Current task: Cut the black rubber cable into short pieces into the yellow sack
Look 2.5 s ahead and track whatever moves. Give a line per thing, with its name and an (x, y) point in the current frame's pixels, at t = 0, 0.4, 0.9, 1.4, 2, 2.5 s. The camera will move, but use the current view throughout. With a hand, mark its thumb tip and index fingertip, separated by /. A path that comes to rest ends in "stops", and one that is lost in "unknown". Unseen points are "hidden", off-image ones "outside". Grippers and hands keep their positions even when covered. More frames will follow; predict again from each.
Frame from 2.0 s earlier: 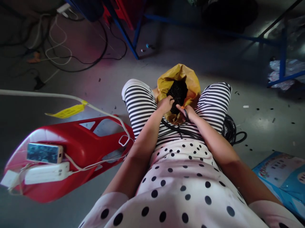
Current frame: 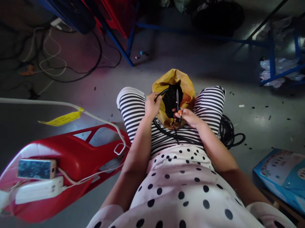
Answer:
left hand: (161, 97)/(161, 95) (164, 98)/(165, 96) (166, 100)/(167, 97) (165, 100)/(167, 97) (168, 102)/(170, 99) (169, 106)/(172, 103)
right hand: (174, 116)/(174, 112) (175, 110)/(177, 116) (174, 111)/(178, 117) (172, 111)/(178, 118) (173, 108)/(177, 116) unknown

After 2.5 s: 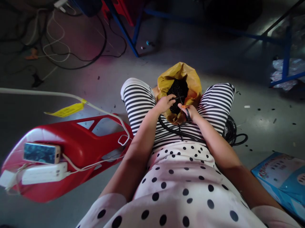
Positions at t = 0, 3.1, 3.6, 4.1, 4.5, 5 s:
left hand: (174, 101)/(177, 99) (164, 98)/(165, 100) (170, 98)/(171, 101) (173, 101)/(174, 103) stops

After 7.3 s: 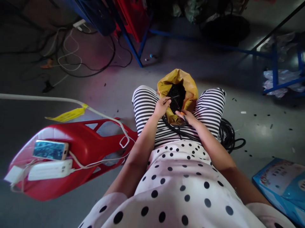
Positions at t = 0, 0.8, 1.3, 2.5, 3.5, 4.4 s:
left hand: (171, 100)/(171, 99) (171, 102)/(172, 100) (171, 102)/(172, 101) (171, 104)/(173, 104) (172, 105)/(172, 106) (170, 101)/(171, 102)
right hand: (174, 112)/(180, 116) (175, 110)/(180, 116) (175, 110)/(180, 117) (174, 108)/(181, 117) (174, 111)/(182, 119) (177, 106)/(182, 114)

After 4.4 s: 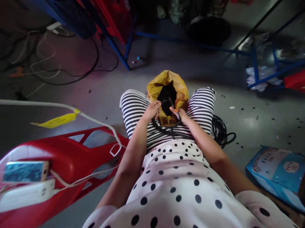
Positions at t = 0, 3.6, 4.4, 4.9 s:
black rubber cable: (168, 132) (159, 118) (158, 117) (160, 113)
left hand: (161, 103)/(162, 103) (149, 109)/(151, 97) (146, 106)/(149, 94) (155, 102)/(150, 96)

